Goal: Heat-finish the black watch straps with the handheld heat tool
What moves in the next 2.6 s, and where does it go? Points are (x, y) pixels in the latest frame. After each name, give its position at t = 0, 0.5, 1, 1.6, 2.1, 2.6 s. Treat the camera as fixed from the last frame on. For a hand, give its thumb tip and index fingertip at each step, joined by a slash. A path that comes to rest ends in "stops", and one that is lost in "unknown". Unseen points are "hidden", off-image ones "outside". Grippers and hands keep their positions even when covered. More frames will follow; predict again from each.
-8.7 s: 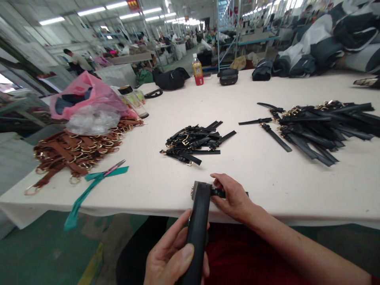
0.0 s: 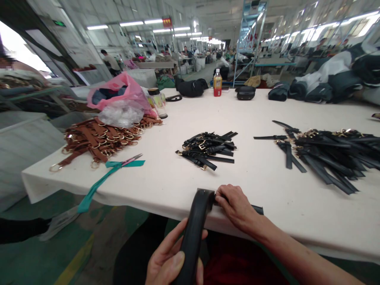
right hand: (218, 196)/(219, 201) (215, 187)/(216, 188) (222, 203)/(220, 196) (219, 204)/(220, 201) stops

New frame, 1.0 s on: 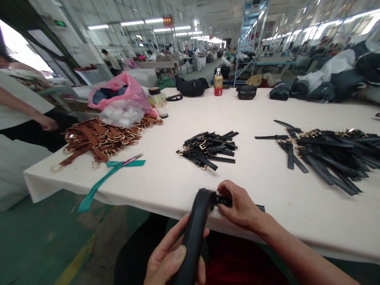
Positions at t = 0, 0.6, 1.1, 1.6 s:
left hand: (184, 241)/(189, 217) (191, 229)/(192, 209) unknown

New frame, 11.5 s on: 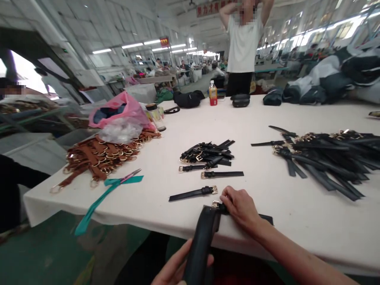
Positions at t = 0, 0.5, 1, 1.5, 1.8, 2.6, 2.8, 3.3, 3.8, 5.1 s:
black handheld heat tool: hidden (203, 240) (202, 240) (204, 242) (199, 241) (203, 244) (205, 242) (209, 240) (208, 243) (228, 240)
right hand: (224, 196)/(224, 201) (225, 194)/(224, 199) (238, 215)/(236, 211) (228, 213)/(225, 205) (227, 213)/(225, 210) (228, 212)/(226, 212) (228, 213)/(226, 212) (228, 212)/(227, 213) (228, 213)/(226, 212) (240, 216)/(240, 214)

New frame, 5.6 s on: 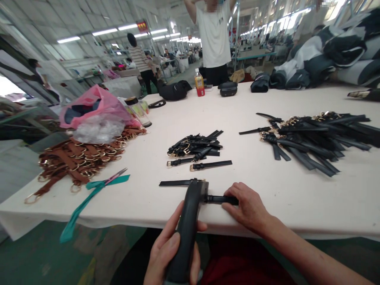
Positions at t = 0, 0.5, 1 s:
black handheld heat tool: (187, 227) (199, 232) (176, 239)
left hand: (180, 230)/(183, 203) (192, 236)/(196, 208) (165, 246)/(174, 218)

